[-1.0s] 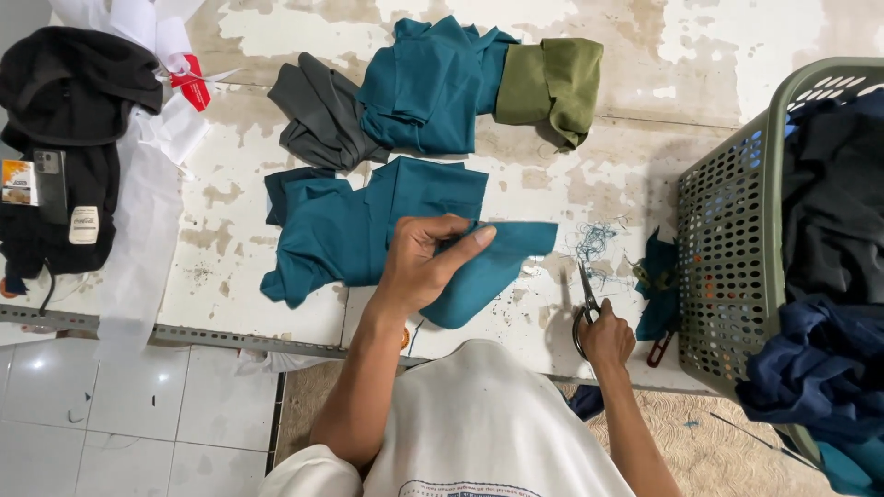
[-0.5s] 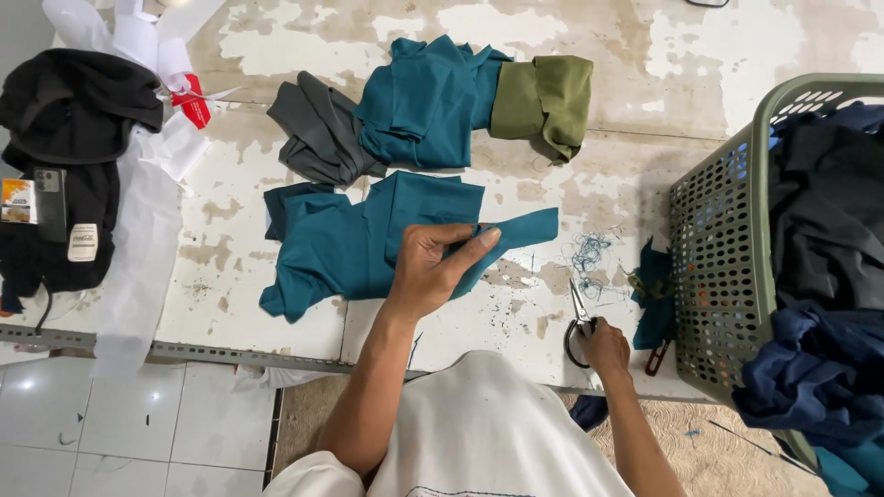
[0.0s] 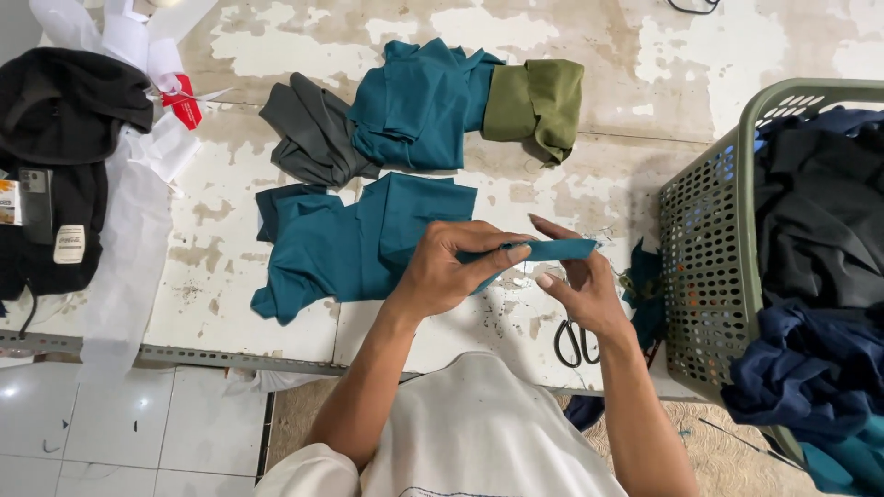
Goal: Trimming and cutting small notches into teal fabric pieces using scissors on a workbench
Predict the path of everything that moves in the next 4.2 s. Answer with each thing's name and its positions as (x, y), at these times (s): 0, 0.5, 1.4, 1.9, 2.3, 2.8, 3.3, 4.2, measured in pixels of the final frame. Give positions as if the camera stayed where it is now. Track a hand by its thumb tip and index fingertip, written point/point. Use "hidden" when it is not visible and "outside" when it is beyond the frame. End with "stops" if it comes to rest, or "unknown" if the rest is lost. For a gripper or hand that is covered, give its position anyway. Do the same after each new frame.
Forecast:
long teal fabric piece: (504, 254) (534, 249) (695, 175) (493, 219) (545, 142) (554, 160) (568, 115) (589, 164)
left hand: (525, 250)/(531, 241) (498, 260)/(495, 227) (440, 207)/(440, 206) (444, 159)/(428, 129) (492, 123)/(515, 83) (513, 140)/(506, 74) (538, 95)/(544, 19) (536, 139)/(606, 37)
right hand: (534, 276)/(538, 227) (575, 186)/(585, 199) (843, 123)/(852, 111) (648, 232)/(656, 245) (516, 262)/(589, 204) (553, 241)/(547, 250) (548, 269)/(564, 230) (615, 218)/(574, 180)

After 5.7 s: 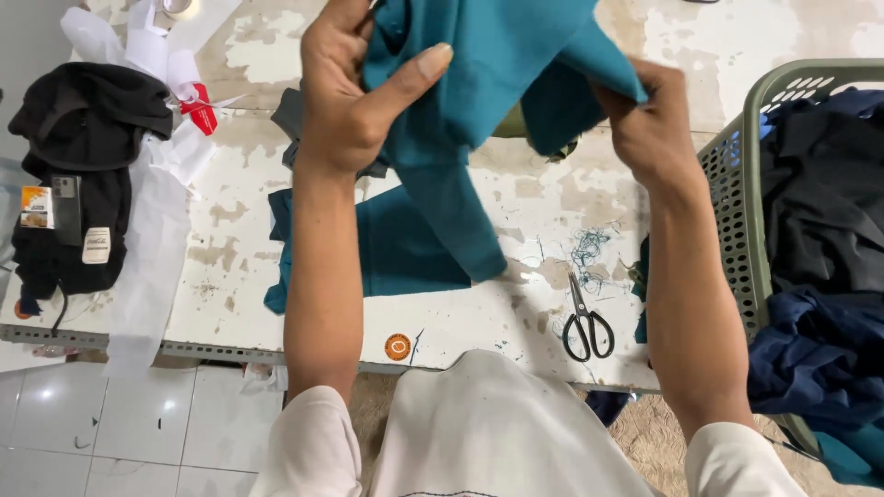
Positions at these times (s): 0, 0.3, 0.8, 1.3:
long teal fabric piece: (477, 90) (439, 83) (451, 116) (452, 110)
left hand: (439, 54)/outside (406, 63)/outside (430, 89)/outside (382, 80)/(363, 11)
right hand: (593, 73)/(603, 110) (558, 56)/outside (501, 127)/(492, 135) (543, 60)/(535, 76)

